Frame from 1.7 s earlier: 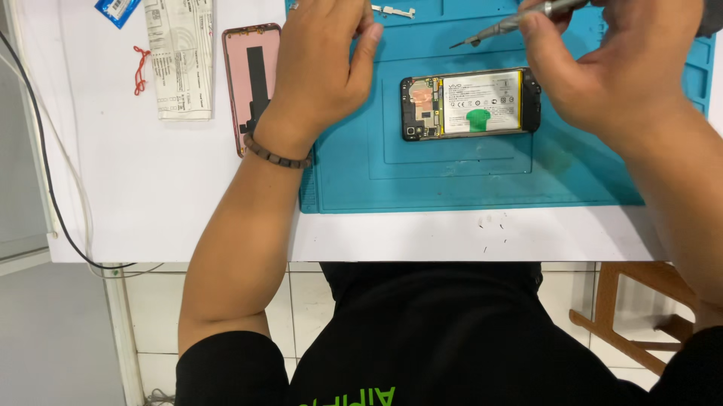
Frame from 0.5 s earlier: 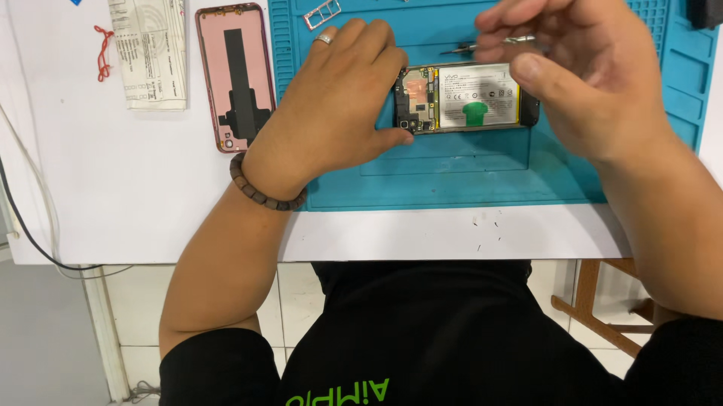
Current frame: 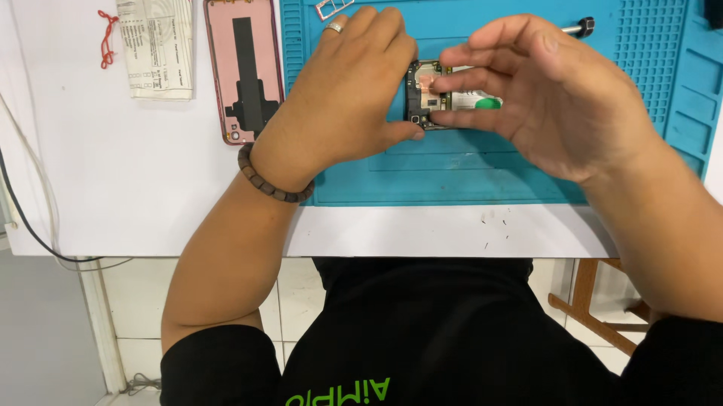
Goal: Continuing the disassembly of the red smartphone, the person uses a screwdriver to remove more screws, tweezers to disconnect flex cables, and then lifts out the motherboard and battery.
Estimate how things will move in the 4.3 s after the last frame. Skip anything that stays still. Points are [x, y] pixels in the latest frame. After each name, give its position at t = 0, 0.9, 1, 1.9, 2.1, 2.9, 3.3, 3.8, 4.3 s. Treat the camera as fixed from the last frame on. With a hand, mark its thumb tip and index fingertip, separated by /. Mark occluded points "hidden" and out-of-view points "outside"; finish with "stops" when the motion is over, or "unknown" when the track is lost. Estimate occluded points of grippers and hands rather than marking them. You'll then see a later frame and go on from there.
opened smartphone with white battery: [465, 97] [465, 97] [464, 97] [480, 93] stops
black plastic motherboard cover: [415, 100] [415, 103] [416, 101] [374, 5] outside hidden hidden hidden hidden
left hand: [421, 142]/[399, 82] [419, 138]/[399, 86] [419, 132]/[396, 90] outside/[331, 23] outside/[287, 13] outside outside outside [320, 10]/[334, 6]
right hand: [532, 46]/[474, 53] [529, 51]/[473, 61] [523, 59]/[470, 63] unknown

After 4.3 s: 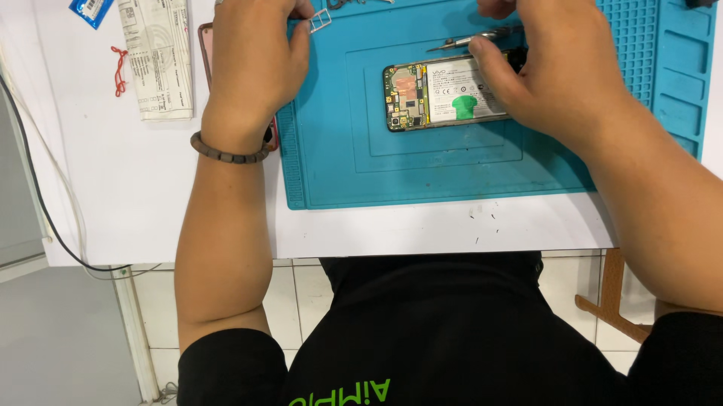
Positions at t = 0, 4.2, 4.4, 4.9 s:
silver precision screwdriver: [495, 35] outside outside [512, 17]
opened smartphone with white battery: [454, 92] [437, 96] [430, 98] [430, 99]
left hand: [297, 29]/[308, 24] [443, 140]/[449, 61] [436, 142]/[439, 62] [433, 145]/[442, 61]
right hand: [478, 53]/[493, 22] outside/[513, 13] outside/[515, 13] outside/[505, 27]

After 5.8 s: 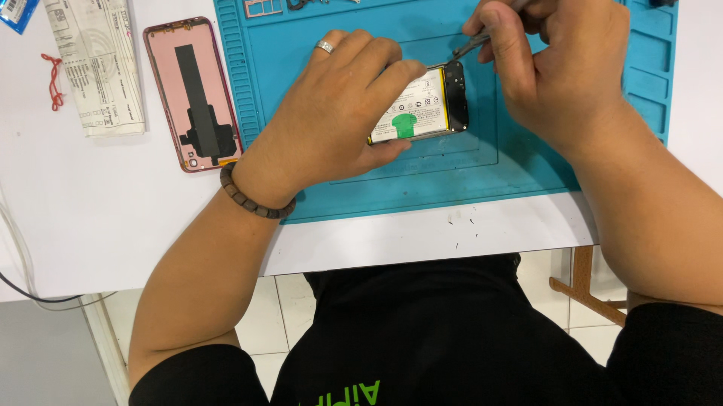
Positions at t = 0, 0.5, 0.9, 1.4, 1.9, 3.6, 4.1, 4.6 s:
silver precision screwdriver: [486, 34] [507, 27] [493, 23] [498, 28] [500, 33] [491, 33] [491, 38] [496, 33]
left hand: [408, 152]/[418, 77] [408, 151]/[412, 84] [407, 153]/[414, 83] [408, 151]/[410, 89] [410, 149]/[409, 97] [411, 158]/[418, 83] stops
right hand: [490, 2]/[479, 38] [470, 27]/[521, 22] [467, 37]/[490, 26] [459, 39]/[500, 23] [448, 74]/[509, 25] [466, 64]/[491, 28] [490, 69]/[485, 39] [485, 57]/[494, 36]

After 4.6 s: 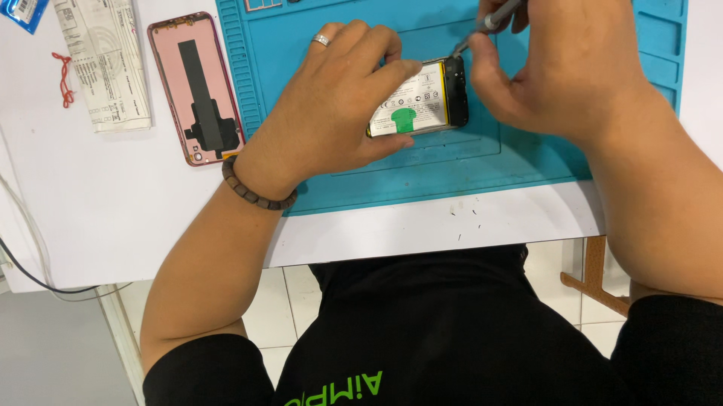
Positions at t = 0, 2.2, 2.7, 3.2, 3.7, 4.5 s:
silver precision screwdriver: [495, 19] hidden hidden [508, 4] [502, 16] [504, 16]
left hand: [410, 151]/[417, 73] [356, 31]/[345, 29] [410, 157]/[415, 73] [410, 154]/[415, 72] stops

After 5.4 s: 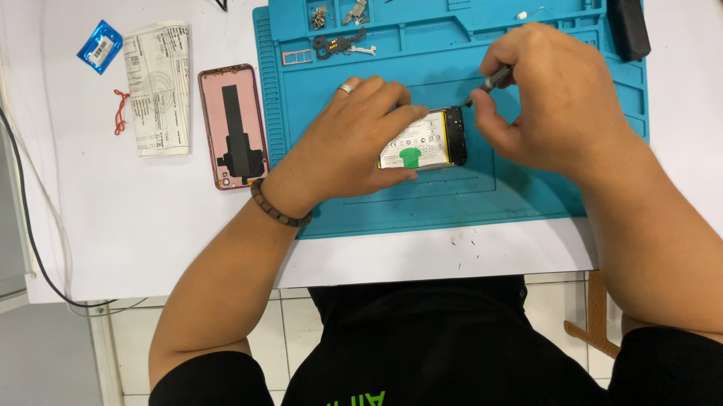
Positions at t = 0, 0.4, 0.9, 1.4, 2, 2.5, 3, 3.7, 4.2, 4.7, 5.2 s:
left hand: [413, 185]/[426, 117] [414, 185]/[426, 118] [414, 186]/[427, 118] [415, 183]/[426, 117] [414, 183]/[428, 118] [415, 183]/[430, 119] [416, 184]/[431, 120] [427, 141]/[423, 117] [345, 57]/[340, 67] [376, 83]/[370, 87] [415, 188]/[426, 115]
right hand: [484, 99]/[492, 73] [463, 88]/[512, 59] [471, 98]/[502, 63] [482, 103]/[487, 75] [488, 103]/[490, 78] [490, 97]/[497, 73] [485, 94]/[501, 64] [481, 83]/[522, 53] [479, 84]/[518, 59] [488, 94]/[504, 65] [478, 96]/[495, 67]

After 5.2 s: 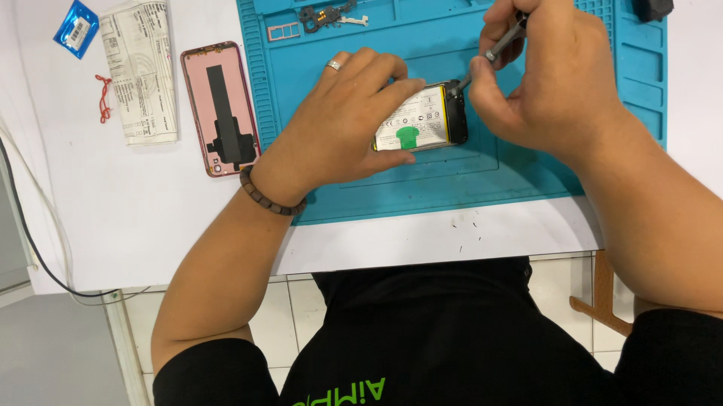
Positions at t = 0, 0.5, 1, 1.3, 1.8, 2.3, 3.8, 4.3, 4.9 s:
silver precision screwdriver: [496, 51] [487, 63] [480, 71] [476, 76] [484, 68] [477, 73] stops
right hand: [478, 66]/[496, 33] [456, 76]/[490, 46] [463, 86]/[477, 62] [483, 98]/[468, 71] [465, 85]/[488, 61] [476, 100]/[476, 62] [461, 97]/[481, 69] [479, 91]/[478, 62] [476, 94]/[477, 61]

